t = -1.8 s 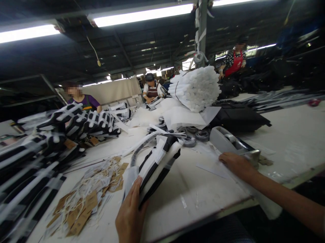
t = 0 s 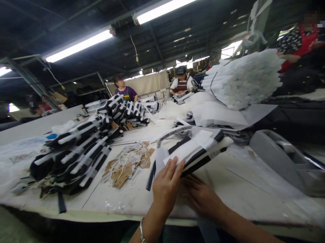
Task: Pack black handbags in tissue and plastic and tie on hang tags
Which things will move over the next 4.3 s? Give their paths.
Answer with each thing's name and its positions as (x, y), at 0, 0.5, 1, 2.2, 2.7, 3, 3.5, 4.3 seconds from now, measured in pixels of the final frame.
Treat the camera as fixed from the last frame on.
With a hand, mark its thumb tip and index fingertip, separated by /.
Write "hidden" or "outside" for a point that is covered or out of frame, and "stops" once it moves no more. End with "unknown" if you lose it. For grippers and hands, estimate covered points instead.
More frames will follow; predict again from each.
black handbag wrapped in white tissue: (192, 152) (208, 174) (202, 179) (210, 174) (212, 174) (212, 175) (211, 175) (207, 176)
translucent wrapping strip: (206, 226) (185, 173) (176, 151) (176, 172) (187, 186) (203, 205) (199, 212) (196, 206)
left hand: (176, 174)/(183, 162) (198, 194)/(205, 187) (209, 196)/(212, 192) (204, 197)/(207, 190) (202, 203)/(205, 197) (197, 207)/(201, 199) (194, 204)/(198, 190) (193, 203)/(197, 192)
right hand: (185, 197)/(179, 189) (190, 165)/(189, 169) (177, 153)/(179, 152) (189, 180)/(182, 184) (198, 194)/(192, 195) (204, 198)/(199, 200) (207, 197)/(203, 200) (184, 170)/(179, 168)

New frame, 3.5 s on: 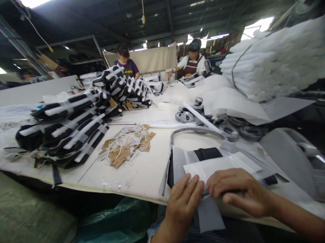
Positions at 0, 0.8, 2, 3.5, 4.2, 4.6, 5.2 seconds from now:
translucent wrapping strip: (209, 212) (205, 205) (204, 208) (202, 214) (206, 227) (206, 230) (209, 239)
left hand: (197, 196)/(203, 183) (195, 194)/(201, 183) (194, 194)/(199, 180) (192, 192)/(196, 180) (191, 192)/(198, 180) (189, 192)/(201, 185) (190, 191)/(200, 184)
right hand: (216, 194)/(210, 195) (188, 159)/(181, 156) outside/(202, 237) (214, 198)/(202, 177) (206, 188)/(198, 180) (226, 228)/(205, 220) outside/(203, 237)

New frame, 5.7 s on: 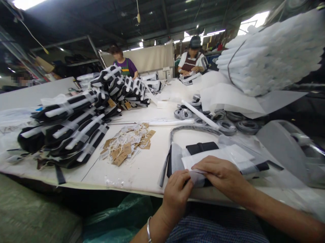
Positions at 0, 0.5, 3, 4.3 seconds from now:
black handbag wrapped in white tissue: (213, 159) (210, 162) (207, 163) (204, 166)
translucent wrapping strip: (197, 178) (194, 174) (192, 169) (193, 172)
left hand: (191, 183)/(195, 179) (188, 191)/(195, 177) (189, 184)/(195, 176) (190, 196)/(195, 174)
right hand: (203, 169)/(193, 171) (191, 164)/(193, 165) outside (194, 168)/(196, 164)

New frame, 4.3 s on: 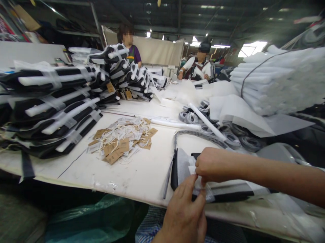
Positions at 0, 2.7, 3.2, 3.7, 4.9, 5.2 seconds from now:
black handbag wrapped in white tissue: (216, 181) (207, 168) (212, 180) (217, 176) (224, 174) (247, 205)
translucent wrapping strip: (202, 186) (190, 167) (198, 174) (194, 178) (196, 183) (219, 219)
coiled strap in gray wrap: hidden hidden hidden hidden (310, 139) (266, 170)
right hand: (202, 181)/(205, 177) (189, 158)/(187, 159) (193, 150)/(192, 150) unknown

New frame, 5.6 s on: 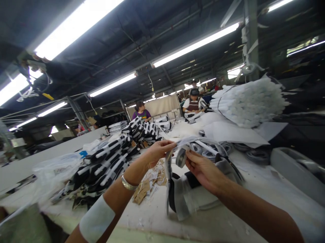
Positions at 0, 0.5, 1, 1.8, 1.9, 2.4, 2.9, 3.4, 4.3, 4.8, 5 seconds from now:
black handbag wrapped in white tissue: (198, 190) (200, 190) (202, 190) (200, 187) (202, 187) (205, 187) (208, 187) (211, 187) (206, 189) (201, 190) (200, 191)
translucent wrapping strip: (183, 199) (184, 200) (186, 199) (186, 195) (187, 194) (191, 196) (191, 196) (194, 191) (192, 198) (189, 200) (189, 201)
coiled strap in gray wrap: (181, 157) (177, 155) (176, 157) (182, 154) (182, 154) (186, 151) (185, 153) (191, 157) (194, 149) (192, 151) (191, 150)
brown cardboard hang tag: hidden hidden hidden hidden hidden hidden (262, 184) (212, 165) (186, 157) (187, 161) (187, 160)
left hand: (179, 144)/(178, 148) (179, 145)/(176, 145) (175, 142)/(179, 152) (177, 152)/(178, 157) (178, 150)/(177, 156) (184, 145)/(183, 152) (183, 147)/(183, 154) (188, 148)/(191, 152) (193, 153)/(194, 157) (193, 156)/(194, 153) (192, 156)/(193, 154)
right hand: (185, 152)/(186, 148) (180, 153)/(182, 148) (179, 155)/(176, 149) (212, 162)/(206, 158) (240, 168)/(233, 165) (276, 207)/(269, 205) (274, 191)/(272, 195) (220, 170)/(218, 178) (192, 154)/(187, 157) (197, 152)/(191, 155) (192, 153)/(188, 156)

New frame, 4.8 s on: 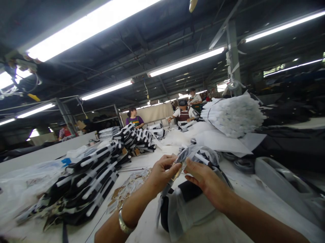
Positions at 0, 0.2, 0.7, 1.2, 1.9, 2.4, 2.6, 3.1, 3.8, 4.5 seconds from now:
black handbag wrapped in white tissue: (190, 201) (189, 202) (188, 202) (190, 204) (196, 201) (197, 199) (197, 198) (191, 203) (195, 195) (194, 191)
translucent wrapping strip: (178, 213) (178, 214) (176, 213) (177, 216) (181, 218) (183, 218) (182, 217) (178, 214) (182, 204) (183, 200)
brown cardboard hang tag: (177, 170) (177, 169) (175, 168) (175, 163) (178, 166) (178, 167) (178, 167) (177, 169) (173, 173) (173, 174)
left hand: (183, 164)/(184, 162) (182, 165)/(183, 162) (181, 163)/(177, 155) (185, 168)/(179, 166) (181, 168)/(185, 171) (177, 169)/(179, 161) (179, 173)/(179, 159) (182, 170)/(181, 167) (186, 169)/(179, 167) (184, 169)/(178, 166)
right hand: (187, 161)/(181, 164) (182, 162)/(179, 165) (183, 163)/(179, 165) (187, 171)/(184, 167) (185, 168)/(181, 166) (182, 168)/(182, 173) (183, 169)/(181, 169) (184, 167)/(181, 173) unknown

